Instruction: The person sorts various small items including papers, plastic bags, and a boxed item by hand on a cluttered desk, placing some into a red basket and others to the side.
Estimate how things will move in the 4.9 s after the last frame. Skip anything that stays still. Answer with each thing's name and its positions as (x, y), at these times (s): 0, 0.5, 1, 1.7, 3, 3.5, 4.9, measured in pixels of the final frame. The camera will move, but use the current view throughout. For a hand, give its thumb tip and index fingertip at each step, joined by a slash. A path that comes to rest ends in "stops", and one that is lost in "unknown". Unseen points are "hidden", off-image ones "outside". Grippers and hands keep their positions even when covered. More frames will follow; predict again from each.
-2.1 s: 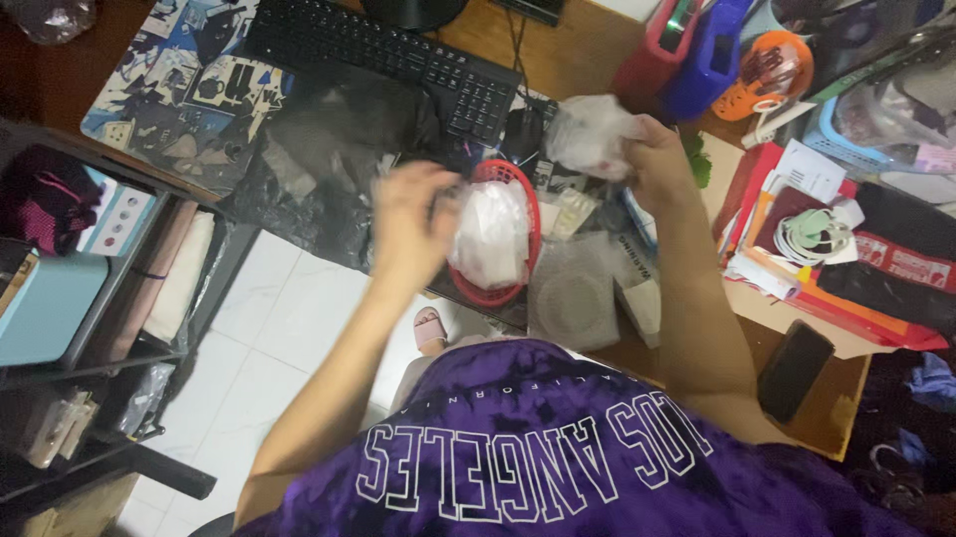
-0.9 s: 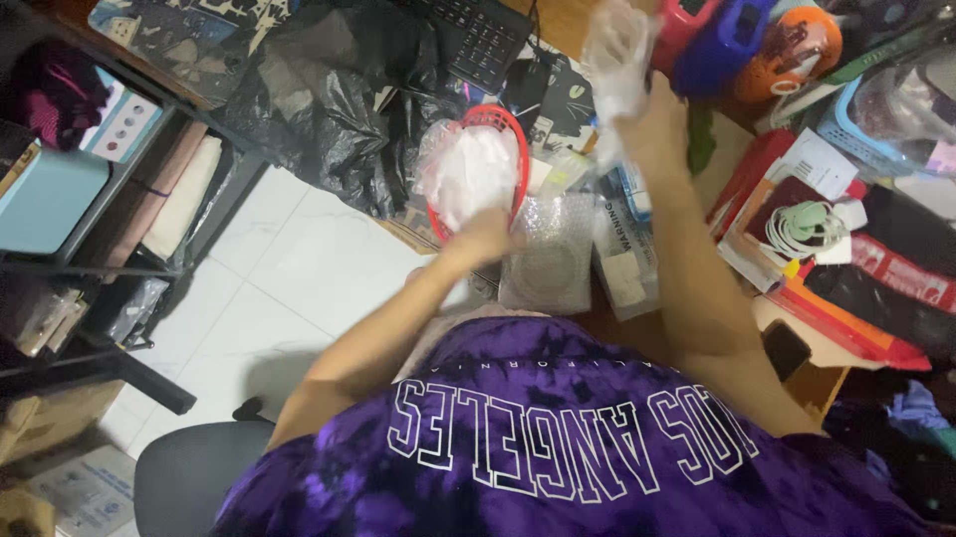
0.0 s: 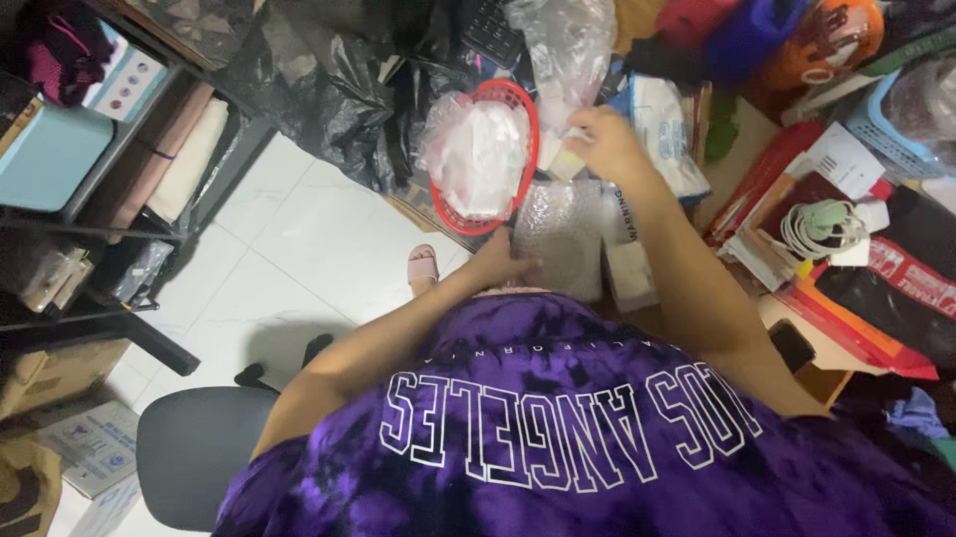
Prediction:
bubble wrap pouch with coiled cable: (559, 239) (554, 225) (556, 207) (596, 217) (549, 208) (593, 207) (623, 243)
blue and white packet: (665, 137) (665, 137) (665, 137) (665, 137) (665, 137) (665, 137) (672, 220)
small box in clear warning-label bag: (627, 254) (627, 254) (627, 254) (627, 254) (652, 213) (631, 209) hidden
small pale yellow square packet: (565, 157) (589, 142) stops
left hand: (538, 265)/(513, 233) (543, 237)/(538, 203) (493, 159)/(544, 160) (520, 196)/(531, 191) (470, 251)/(462, 233) (530, 244)/(528, 230) (455, 159)/(418, 121)
right hand: (562, 149)/(568, 126) (595, 237)/(596, 196) (599, 217)/(578, 190) (576, 235)/(548, 232) (641, 222)/(665, 202) (606, 262)/(627, 228) (634, 176)/(631, 159)

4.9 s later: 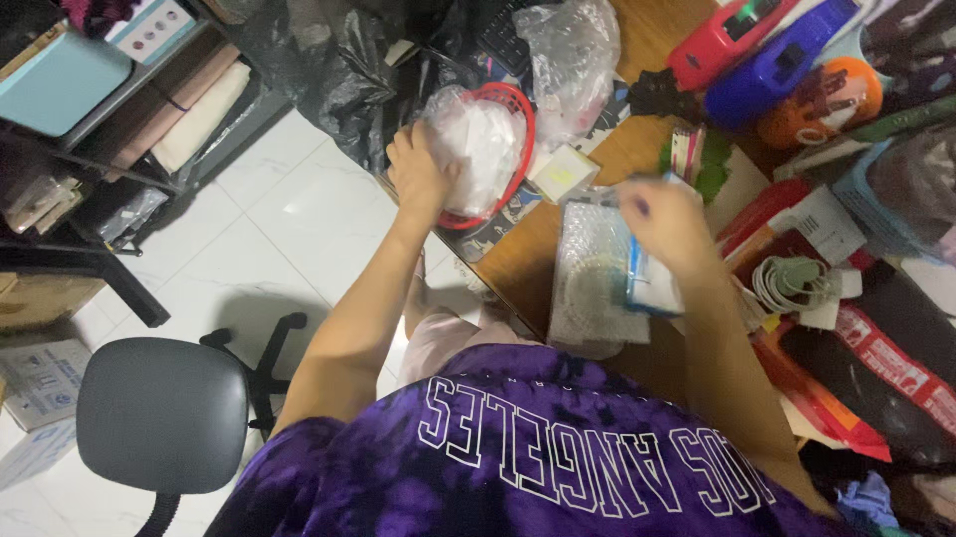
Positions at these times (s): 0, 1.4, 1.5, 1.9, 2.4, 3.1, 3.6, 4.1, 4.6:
crumpled clear plastic bag: (571, 63) (571, 63) (571, 63) (571, 63) (571, 63) (589, 85) (656, 66) (640, 77) (647, 64)
translucent zip bag with green item: (472, 146) (537, 131) (545, 136) (556, 140) (539, 175) (520, 181) (511, 208) (506, 228) (443, 167)
blue and white packet: (657, 265) (693, 278) stops
white label strip with red letters: hidden hidden hidden hidden hidden hidden (610, 90) (565, 157) (577, 83)
left hand: (456, 164)/(426, 119) (495, 148)/(499, 96) (482, 156)/(496, 120) (497, 144)/(487, 125) (482, 163)/(472, 150) (439, 136)/(444, 121) (549, 153)/(540, 110) (565, 122)/(566, 125) (533, 115)/(529, 53)
right hand: (626, 215)/(626, 198) (621, 94)/(624, 85) (629, 96)/(628, 92) (631, 136)/(635, 127) (627, 175)/(641, 170) (597, 118)/(620, 73) (692, 78)/(684, 59) (676, 86)/(687, 30) (734, 74)/(740, 81)

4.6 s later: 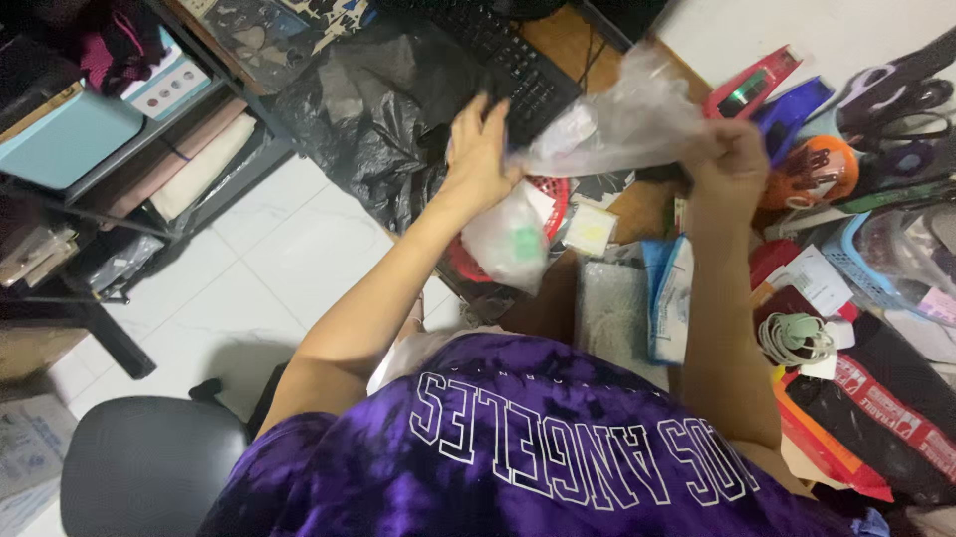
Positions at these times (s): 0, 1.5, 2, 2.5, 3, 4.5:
crumpled clear plastic bag: (624, 122) (563, 269) (579, 252) (542, 262) (529, 270) (529, 270)
white label strip with red letters: (565, 137) (572, 254) (630, 186) (587, 161) (512, 151) (535, 138)
left hand: (526, 165)/(522, 112) (569, 237)/(574, 226) (532, 288)/(538, 261) (561, 182)/(563, 179) (480, 162)/(482, 161) (513, 182)/(500, 181)
right hand: (700, 131)/(706, 137) (544, 288)/(526, 264) (675, 125)/(661, 128) (598, 138)/(597, 130) (559, 130)/(561, 114) (596, 131)/(610, 103)

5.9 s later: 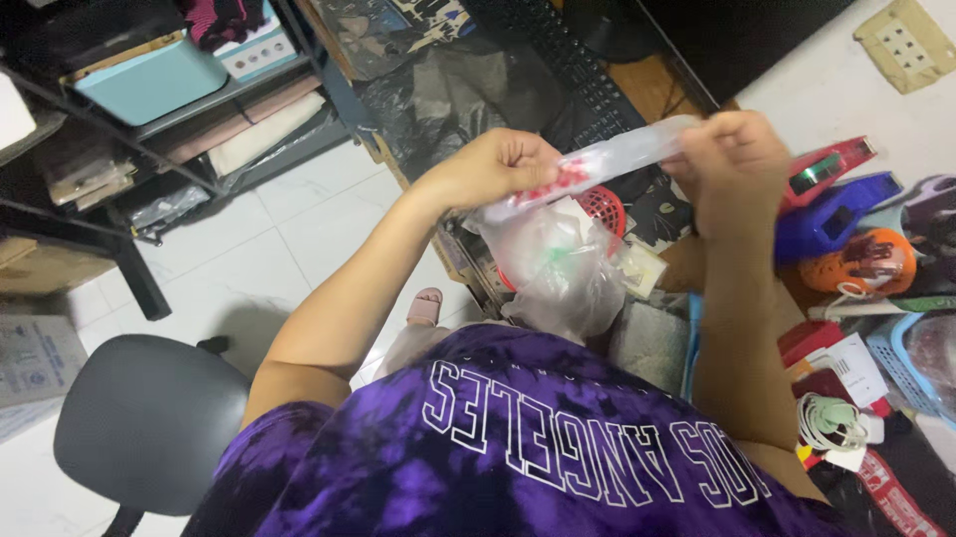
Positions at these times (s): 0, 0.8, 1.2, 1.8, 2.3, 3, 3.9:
crumpled clear plastic bag: (568, 283) (568, 283) (568, 283) (568, 283) (587, 279) (632, 237) (623, 223)
white label strip with red letters: (605, 160) (599, 122) (561, 134) (509, 151) hidden hidden hidden
black plastic bag: (463, 104) (459, 106) (472, 97) (485, 106) (507, 134) stops
left hand: (554, 178)/(559, 179) (482, 180)/(505, 163) (487, 138)/(485, 133) (459, 171)/(484, 115) (566, 276)/(546, 225) (578, 196)/(581, 201) (566, 256)/(562, 222)
right hand: (691, 136)/(700, 136) (614, 128)/(625, 124) (495, 192)/(492, 185) (556, 158)/(557, 127) (618, 308)/(616, 264) (694, 253)/(724, 248) (694, 200)/(703, 203)

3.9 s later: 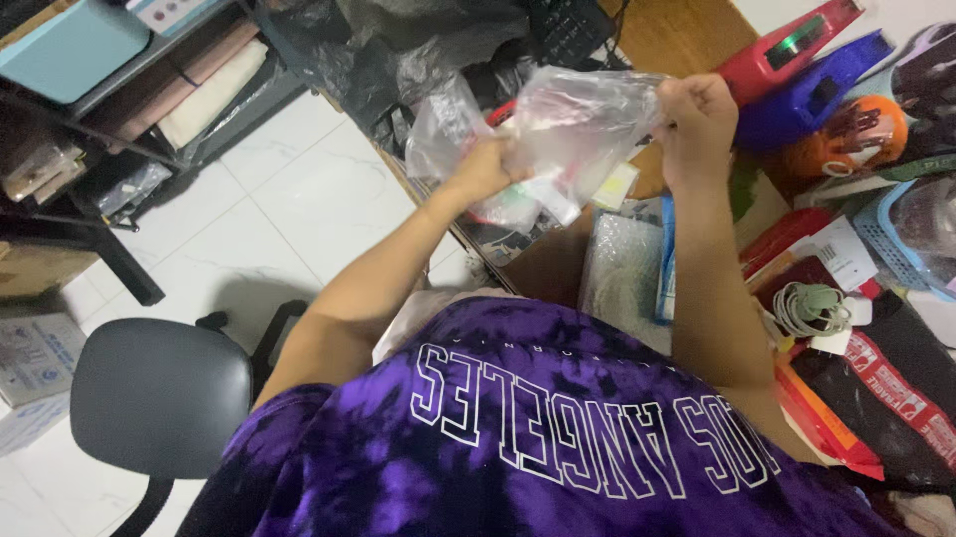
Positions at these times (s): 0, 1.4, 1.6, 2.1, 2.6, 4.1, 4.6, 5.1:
crumpled clear plastic bag: (580, 131) (621, 135) (647, 154) (670, 160) (661, 151) (637, 233) (882, 108) hidden
translucent zip bag with green item: (453, 142) (453, 142) (453, 142) (453, 142) (453, 142) (508, 192) (615, 195) (651, 261)
left hand: (535, 181)/(526, 144) (553, 102)/(571, 112) (584, 143)/(616, 132) (589, 150)/(615, 142) (632, 164)/(652, 145) (457, 169)/(426, 149) (625, 161)/(663, 151) (665, 189)/(685, 201)
right hand: (667, 91)/(676, 94) (614, 200)/(613, 182) (638, 192)/(626, 179) (623, 222)/(662, 199) (658, 189)/(630, 168) (654, 208)/(662, 190) (808, 123)/(825, 85) (689, 115)/(695, 64)

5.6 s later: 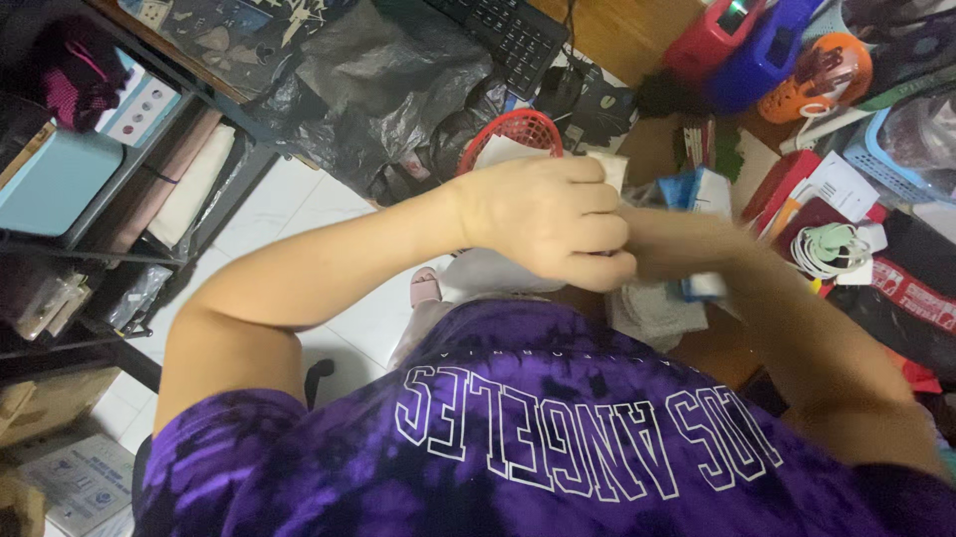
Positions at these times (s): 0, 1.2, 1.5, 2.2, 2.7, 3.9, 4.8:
translucent zip bag with green item: (493, 273) (524, 220) (512, 175) (508, 155) (506, 163) (431, 158) (477, 172)
left hand: (600, 255)/(623, 258) (483, 280)/(481, 221) (482, 187)/(480, 184) (448, 130)/(450, 123) (493, 167)/(498, 158) (401, 159)/(419, 150) (455, 177)/(447, 133)
right hand: (632, 245)/(593, 213) (586, 208)/(588, 200) (558, 133)/(574, 102) (544, 167)/(537, 152) (544, 197)/(541, 190) (596, 192)/(603, 163) (597, 168)/(610, 148)

